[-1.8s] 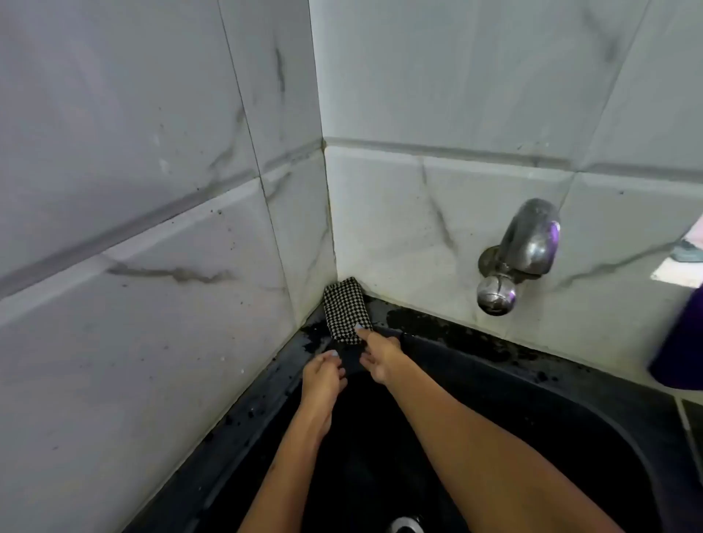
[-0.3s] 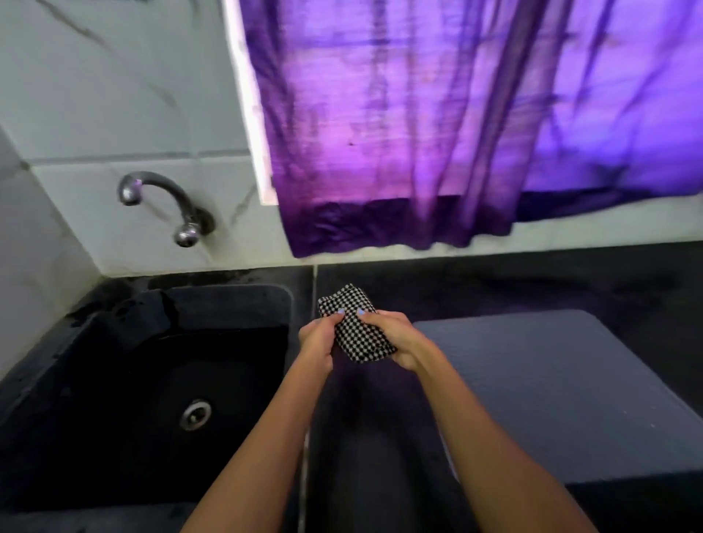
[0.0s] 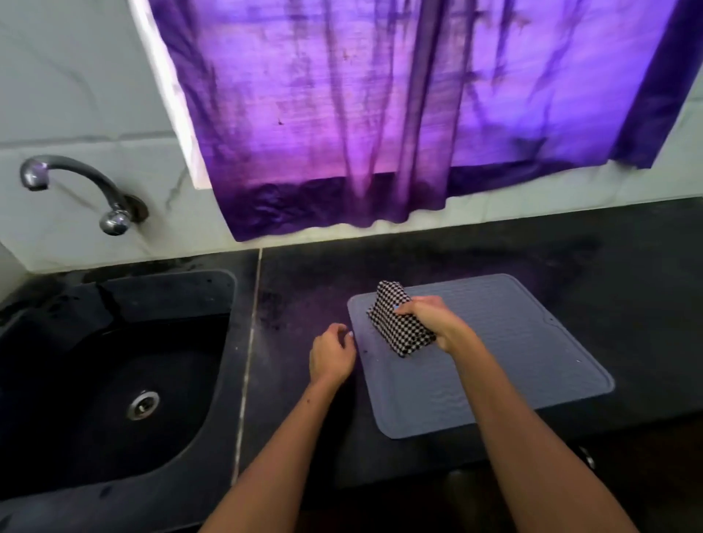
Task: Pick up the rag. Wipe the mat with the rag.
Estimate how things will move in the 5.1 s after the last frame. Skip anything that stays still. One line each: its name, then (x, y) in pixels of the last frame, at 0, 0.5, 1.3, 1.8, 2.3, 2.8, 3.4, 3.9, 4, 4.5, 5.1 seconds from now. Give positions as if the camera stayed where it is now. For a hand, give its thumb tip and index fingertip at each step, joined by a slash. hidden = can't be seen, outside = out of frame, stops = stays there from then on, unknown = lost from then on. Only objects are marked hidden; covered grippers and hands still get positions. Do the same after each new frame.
black and white checkered rag: (398, 319) (400, 382) (395, 396) (420, 374) (419, 372) (462, 321) (440, 356) (470, 363) (470, 361) (516, 319) (501, 341)
left hand: (349, 334)/(345, 330) (372, 374)/(361, 340) (364, 393)/(356, 360) (368, 387)/(358, 362) (371, 375)/(360, 349) (373, 376)/(353, 350) stops
right hand: (393, 313)/(394, 310) (379, 465)/(387, 412) (379, 455)/(377, 406) (433, 376)/(429, 355) (411, 415)/(406, 362) (469, 346)/(462, 317) (453, 370)/(441, 353) (454, 392)/(460, 353) (454, 388)/(460, 350) (521, 334)/(520, 310) (517, 357)/(515, 336)

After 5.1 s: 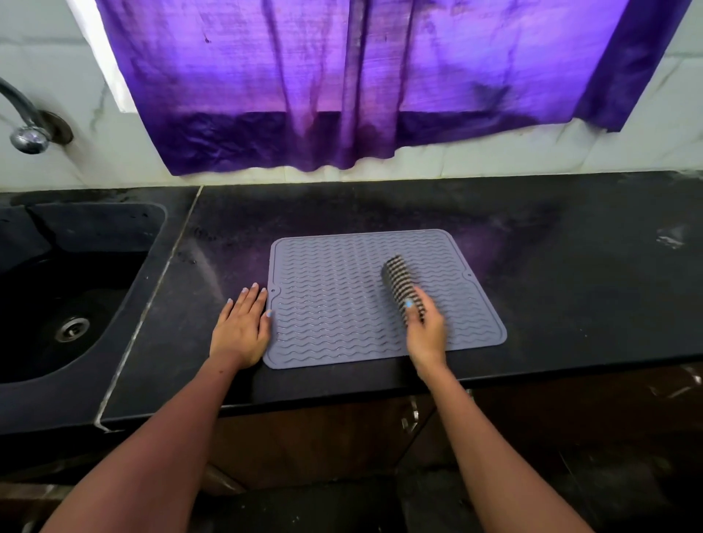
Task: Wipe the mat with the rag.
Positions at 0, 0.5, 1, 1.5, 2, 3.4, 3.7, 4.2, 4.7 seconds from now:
black and white checkered rag: (402, 288) (415, 302) (486, 261) (444, 287) (471, 302) (453, 282) (450, 265) (445, 246) (435, 251)
left hand: (268, 312)/(261, 289) (269, 311)/(261, 288) (269, 311)/(262, 289) (270, 311)/(261, 289) (264, 310)/(260, 289) (268, 301)/(260, 290) (267, 290)/(254, 280) (265, 286)/(250, 273) (265, 285)/(250, 275)
right hand: (411, 304)/(417, 284) (406, 324)/(405, 294) (475, 283)/(491, 262) (454, 300)/(449, 281) (447, 314)/(462, 290) (451, 270)/(456, 268) (436, 271)/(439, 252) (458, 250)/(457, 238) (417, 263)/(422, 241)

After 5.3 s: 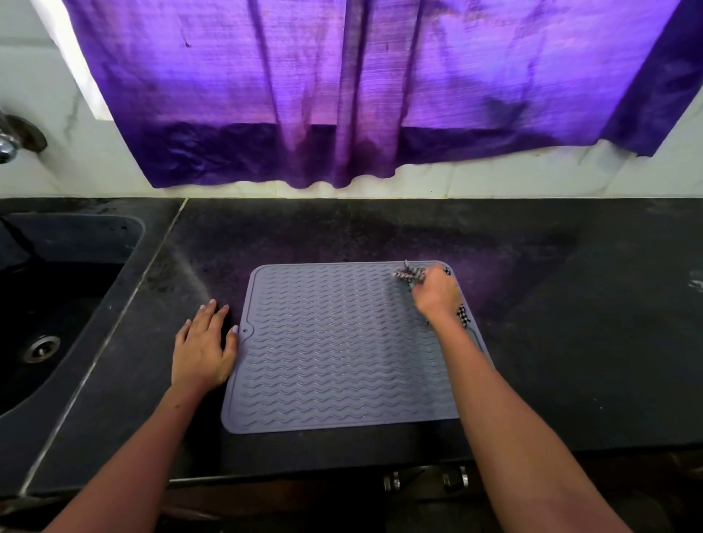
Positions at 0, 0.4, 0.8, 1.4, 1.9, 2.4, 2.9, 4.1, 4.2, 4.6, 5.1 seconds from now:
black and white checkered rag: (431, 286) (440, 288) (443, 285) (452, 268) (419, 271) (388, 250) (375, 265) (313, 281) (313, 281) (311, 272) (280, 285)
right hand: (421, 283)/(431, 276) (456, 277)/(466, 269) (416, 294)/(441, 273) (461, 266)/(460, 260) (406, 295)/(421, 262) (383, 266)/(390, 247) (375, 272)/(378, 258) (289, 302)/(312, 273) (286, 300)/(311, 274) (312, 287)/(316, 264) (256, 311)/(279, 279)

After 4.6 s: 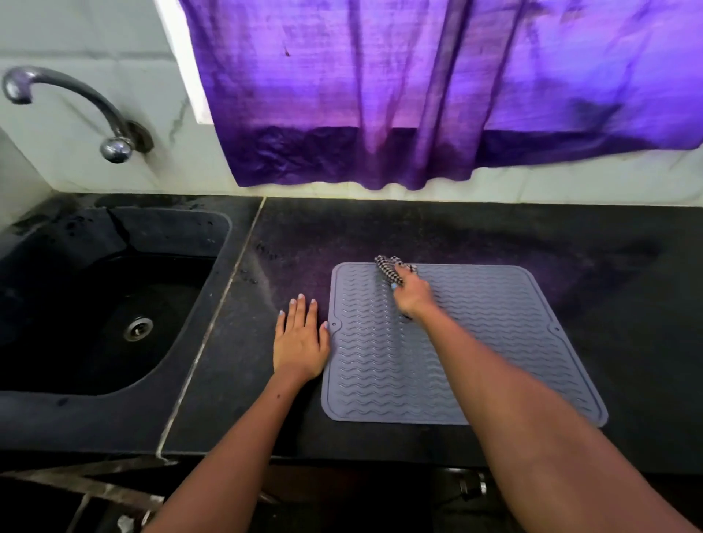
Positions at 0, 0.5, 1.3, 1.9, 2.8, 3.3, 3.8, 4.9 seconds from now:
black and white checkered rag: (393, 271) (364, 283) (350, 281) (350, 300) (363, 312) (362, 309) (386, 308) (410, 305)
right hand: (395, 286)/(397, 264) (343, 306)/(361, 276) (331, 308)/(346, 278) (342, 325)/(344, 292) (355, 335)/(358, 305) (370, 333)/(357, 301) (368, 332)/(378, 302) (412, 330)/(407, 298)

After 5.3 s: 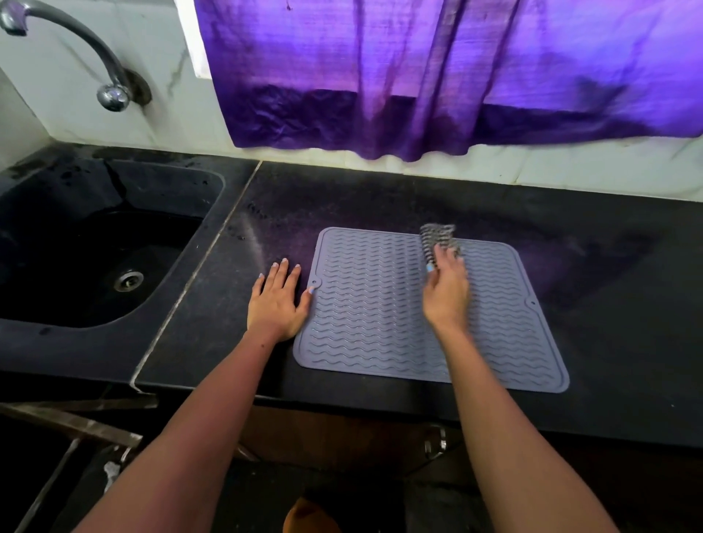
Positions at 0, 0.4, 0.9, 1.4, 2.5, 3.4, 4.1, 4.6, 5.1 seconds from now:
black and white checkered rag: (439, 246) (417, 271) (432, 274) (432, 286) (431, 273) (458, 271) (505, 259) (478, 282) (505, 289)
right hand: (433, 268)/(442, 241) (403, 297)/(415, 265) (416, 289)/(424, 272) (426, 282)/(450, 288) (408, 286)/(427, 254) (458, 291)/(473, 253) (504, 279)/(526, 255) (476, 311)/(482, 272) (499, 319)/(509, 282)

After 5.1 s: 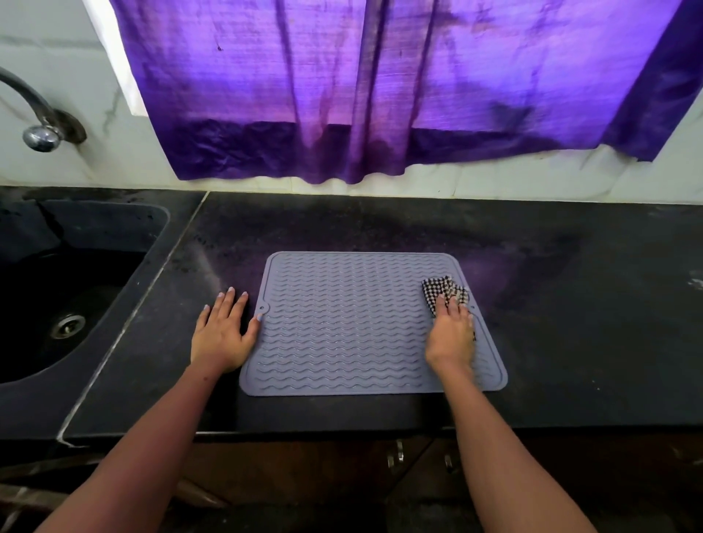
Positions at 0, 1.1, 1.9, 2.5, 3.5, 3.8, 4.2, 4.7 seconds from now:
black and white checkered rag: (445, 297) (449, 306) (418, 305) (366, 321) (330, 326) (282, 325) (280, 328) (273, 336)
left hand: (257, 317)/(241, 293) (255, 313)/(243, 293) (250, 320)/(241, 297) (254, 319)/(240, 295) (245, 340)/(243, 310) (240, 345)/(242, 314) (232, 351)/(241, 314) (229, 349)/(242, 312)
right hand: (442, 326)/(448, 289) (455, 332)/(449, 302) (426, 320)/(424, 298) (352, 334)/(370, 310) (334, 345)/(337, 313) (289, 340)/(302, 306) (284, 350)/(293, 315) (252, 356)/(262, 317)

